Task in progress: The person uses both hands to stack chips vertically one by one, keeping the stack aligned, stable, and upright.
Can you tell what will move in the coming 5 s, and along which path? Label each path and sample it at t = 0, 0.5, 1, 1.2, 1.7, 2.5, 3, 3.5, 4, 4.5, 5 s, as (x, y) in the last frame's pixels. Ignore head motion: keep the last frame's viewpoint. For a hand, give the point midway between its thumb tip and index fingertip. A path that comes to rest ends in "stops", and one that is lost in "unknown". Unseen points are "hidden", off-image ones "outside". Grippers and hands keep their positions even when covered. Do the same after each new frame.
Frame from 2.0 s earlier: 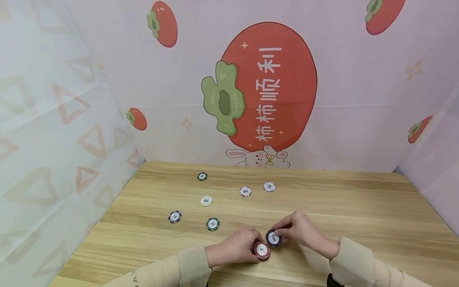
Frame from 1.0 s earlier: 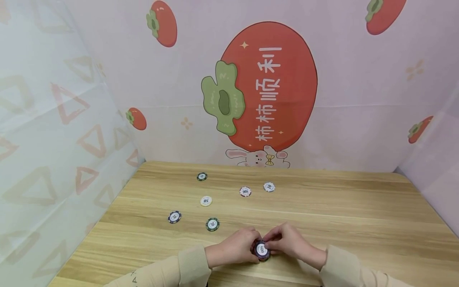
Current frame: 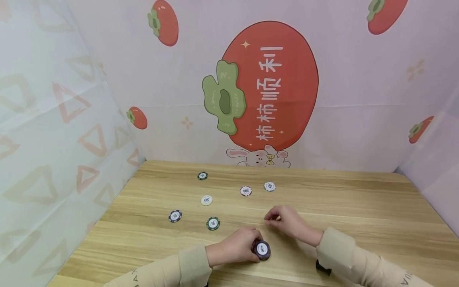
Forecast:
pale blue-white 10 poker chip: (270, 187) (270, 187) (269, 187) (269, 188) (268, 188) (271, 190) (273, 196) (277, 206) (275, 222) (272, 236) (268, 243)
right hand: (263, 223) (263, 203) (262, 192) (261, 190) (264, 189) (266, 189) (269, 197) (272, 203) (270, 217) (268, 231) (266, 239)

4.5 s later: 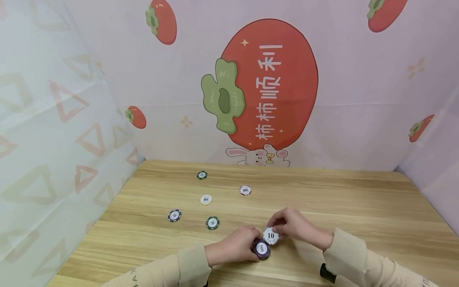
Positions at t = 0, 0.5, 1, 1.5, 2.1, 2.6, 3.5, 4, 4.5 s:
pale blue-white 10 poker chip: (271, 236) (267, 243) (263, 246) stops
left hand: (257, 255) (257, 255) (257, 255) (257, 255) (248, 250) (237, 233) (216, 225) stops
right hand: (268, 231) (265, 239) (262, 245) (261, 245) (258, 252) stops

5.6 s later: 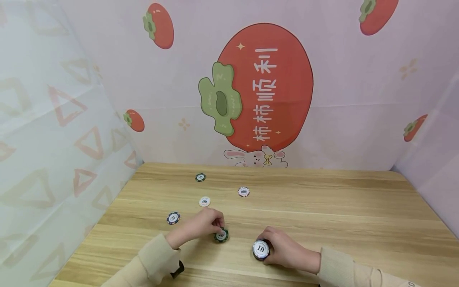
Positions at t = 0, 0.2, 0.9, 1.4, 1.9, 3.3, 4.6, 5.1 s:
green 20 poker chip: (221, 235) (229, 240) (245, 243) (253, 245) (260, 248) stops
left hand: (219, 233) (227, 236) (241, 240) (248, 242) (253, 245) (247, 210) (243, 193) (243, 193)

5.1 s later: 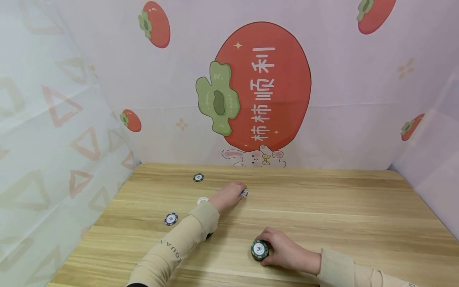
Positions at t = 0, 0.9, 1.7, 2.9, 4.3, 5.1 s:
white and red 500 poker chip: (244, 193) (241, 196) (242, 211) (252, 242) (260, 249) (259, 249)
left hand: (241, 193) (238, 194) (241, 209) (247, 238) (253, 247) (246, 230)

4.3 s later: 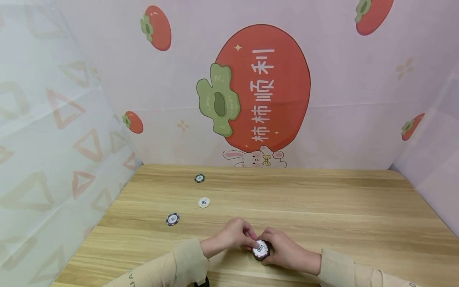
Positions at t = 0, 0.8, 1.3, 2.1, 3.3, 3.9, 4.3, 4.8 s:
dark blue 10 poker chip: (173, 219) (173, 219) (173, 219) (173, 219) (173, 219) (174, 220) (180, 222) (195, 224)
left hand: (253, 246) (247, 230) (223, 217) (189, 208) (171, 220) (171, 218) (177, 219) (194, 221)

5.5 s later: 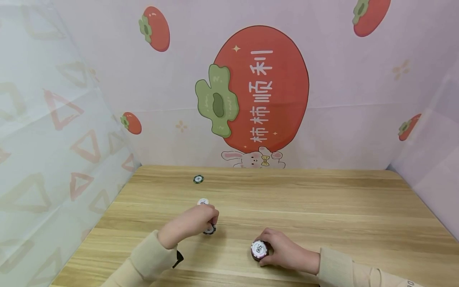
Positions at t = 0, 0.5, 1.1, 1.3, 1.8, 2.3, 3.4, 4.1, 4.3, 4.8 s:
dark blue 10 poker chip: (209, 229) (219, 231) (235, 237) (240, 239) (249, 243) (254, 246) (259, 248) stops
left hand: (207, 226) (218, 229) (234, 235) (237, 236) (244, 239) (248, 243) (253, 245) (243, 235) (236, 228) (220, 212)

